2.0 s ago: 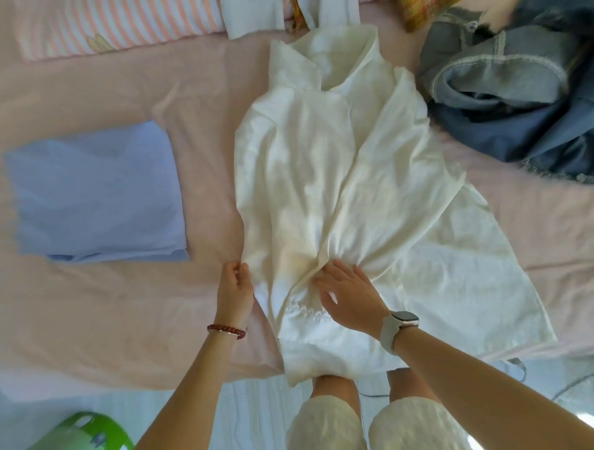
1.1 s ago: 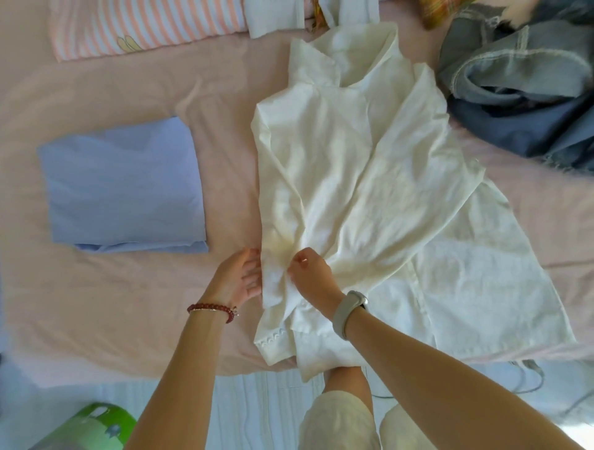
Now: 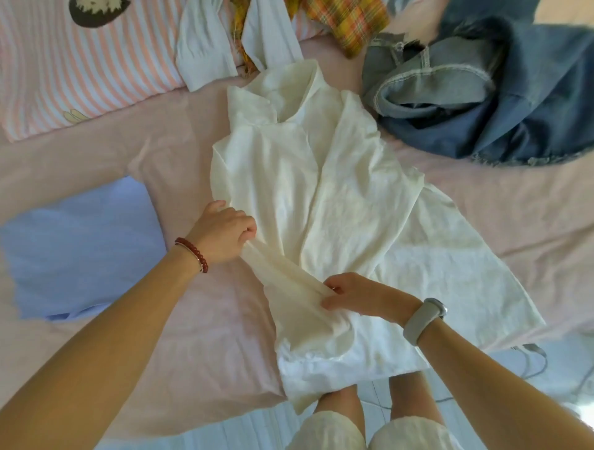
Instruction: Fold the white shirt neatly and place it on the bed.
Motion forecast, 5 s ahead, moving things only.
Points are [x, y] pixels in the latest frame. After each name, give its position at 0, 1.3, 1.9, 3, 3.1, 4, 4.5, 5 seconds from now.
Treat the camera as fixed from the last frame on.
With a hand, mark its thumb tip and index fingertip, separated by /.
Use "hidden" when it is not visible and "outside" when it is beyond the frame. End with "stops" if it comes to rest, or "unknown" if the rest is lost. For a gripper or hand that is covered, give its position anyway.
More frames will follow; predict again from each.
white shirt: [339, 237] [335, 236] [335, 229] [323, 200] [323, 199] [369, 269] [372, 268] [368, 271]
left hand: [246, 224]/[250, 233] [296, 281]/[268, 238] [288, 222]/[268, 195] [227, 85]/[229, 91] [229, 89]/[226, 92] [324, 285]/[325, 287] [271, 244]/[255, 236] [280, 248]/[273, 226]
right hand: [322, 302]/[320, 306] [402, 259]/[392, 233] [383, 202]/[371, 185] [292, 57]/[299, 50] [297, 68]/[305, 56] [418, 258]/[419, 256] [409, 175]/[386, 160] [393, 177]/[386, 165]

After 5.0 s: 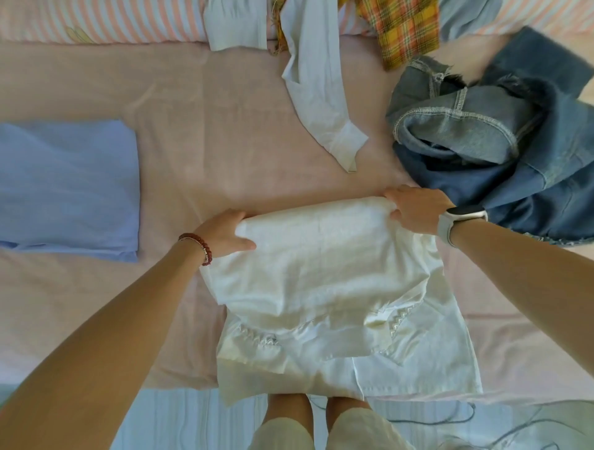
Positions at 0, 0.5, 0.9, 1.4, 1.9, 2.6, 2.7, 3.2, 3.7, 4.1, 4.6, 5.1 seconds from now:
white shirt: [334, 292] [314, 223] [317, 256] [316, 259] [316, 259] [326, 255] [330, 256] [267, 255] [254, 264] [257, 264] [200, 275] [59, 188]
left hand: [255, 244]/[255, 219] [212, 146]/[196, 137] [197, 296]/[240, 271] [239, 285]/[242, 279] [261, 246]/[244, 216] [323, 289]/[312, 258] [321, 292]/[314, 259] [167, 262]/[201, 264] [195, 260]/[191, 265] [202, 246]/[201, 245] [108, 259]/[121, 252] outside
right hand: [389, 208]/[386, 194] [409, 133]/[411, 121] [431, 263]/[396, 248] [397, 284]/[395, 280] [380, 233]/[381, 208] [412, 255]/[412, 245] [402, 252]/[402, 231] [200, 282]/[199, 250] [254, 251]/[256, 222] [293, 249]/[306, 236] [222, 259]/[234, 235] [67, 188]/[96, 156]

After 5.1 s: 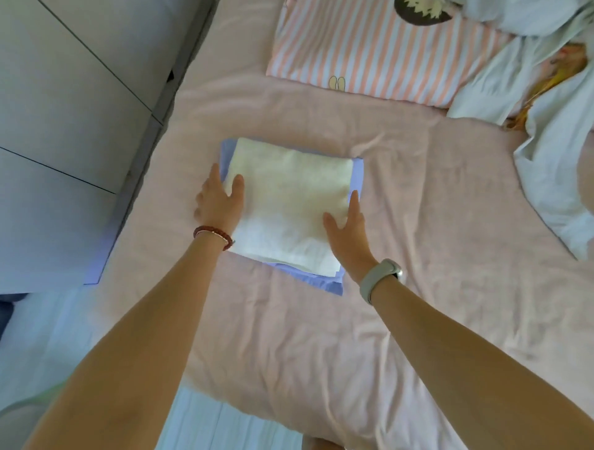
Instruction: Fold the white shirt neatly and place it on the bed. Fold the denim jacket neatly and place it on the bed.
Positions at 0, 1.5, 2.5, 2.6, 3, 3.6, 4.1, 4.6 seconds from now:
white shirt: [288, 206] [269, 203] stops
blue denim jacket: outside outside [566, 283] [563, 284] [551, 326] outside outside outside
left hand: [236, 176]/[218, 167] outside outside outside outside outside unknown
right hand: [325, 214]/[348, 189] outside outside outside outside outside unknown

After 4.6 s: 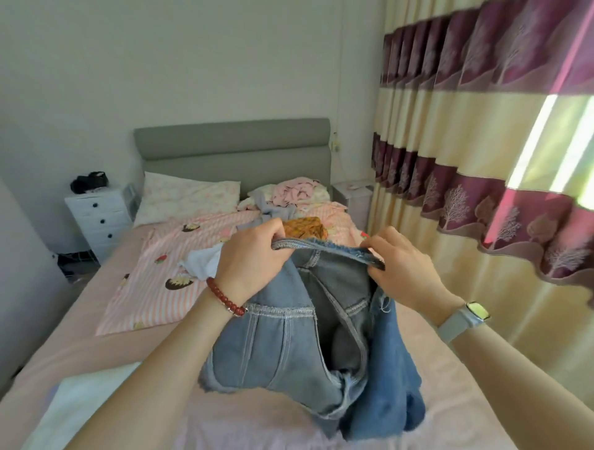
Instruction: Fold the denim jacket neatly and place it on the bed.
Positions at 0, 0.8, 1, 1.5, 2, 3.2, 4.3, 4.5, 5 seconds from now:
blue denim jacket: [320, 329] [323, 291] [327, 291] [309, 328] [314, 348] [322, 330] [326, 343] [322, 344] [316, 344]
left hand: [289, 240]/[281, 244] [223, 189]/[215, 189] [249, 199]/[238, 199] [273, 303]/[268, 298] [309, 419]/[299, 415] [298, 370]/[296, 377] [310, 394]/[302, 385] [307, 373]/[300, 368] [293, 359]/[292, 361]
right hand: [370, 261]/[359, 243] [417, 181]/[426, 148] [412, 195]/[418, 171] [336, 296]/[338, 285] [351, 416]/[357, 422] [375, 342]/[386, 338] [343, 366]/[340, 365] [329, 371]/[334, 356] [316, 304]/[313, 305]

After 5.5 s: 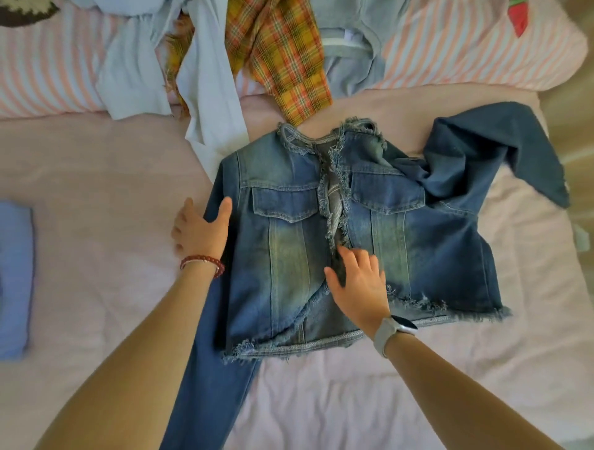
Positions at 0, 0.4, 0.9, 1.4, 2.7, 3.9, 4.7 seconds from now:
blue denim jacket: [339, 237] [329, 229] [325, 229] [333, 227] [338, 203] [338, 226] [389, 217]
left hand: [228, 199]/[189, 196] [182, 174]/[173, 175] [290, 295]/[284, 262] [310, 277]/[309, 272] [354, 226]/[327, 198] [394, 280]/[395, 249] [471, 151]/[463, 147]
right hand: [327, 267]/[340, 247] [329, 263]/[327, 252] [374, 273]/[380, 246] [369, 264]/[360, 250] [457, 247]/[456, 259] [457, 328]/[451, 309] [561, 175]/[551, 167]

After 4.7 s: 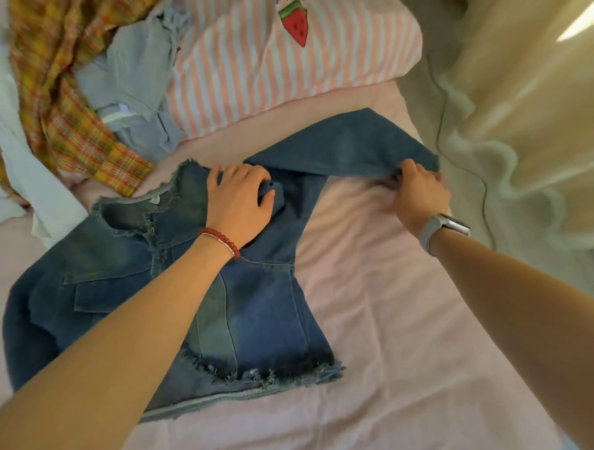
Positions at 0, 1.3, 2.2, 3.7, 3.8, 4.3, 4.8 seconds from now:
blue denim jacket: [195, 278] [224, 275] [180, 304] [171, 300] [173, 298] [196, 296] [182, 290]
left hand: [267, 186]/[262, 183] [309, 139]/[287, 159] [190, 205]/[207, 200] [124, 294]/[117, 269] [164, 260]/[160, 237] [187, 217]/[184, 218] [74, 357]/[41, 334]
right hand: [410, 177]/[404, 168] [448, 195]/[452, 190] [377, 152]/[379, 102] [282, 282]/[295, 280] [288, 262]/[306, 250] [301, 259]/[317, 253] [216, 352]/[222, 321]

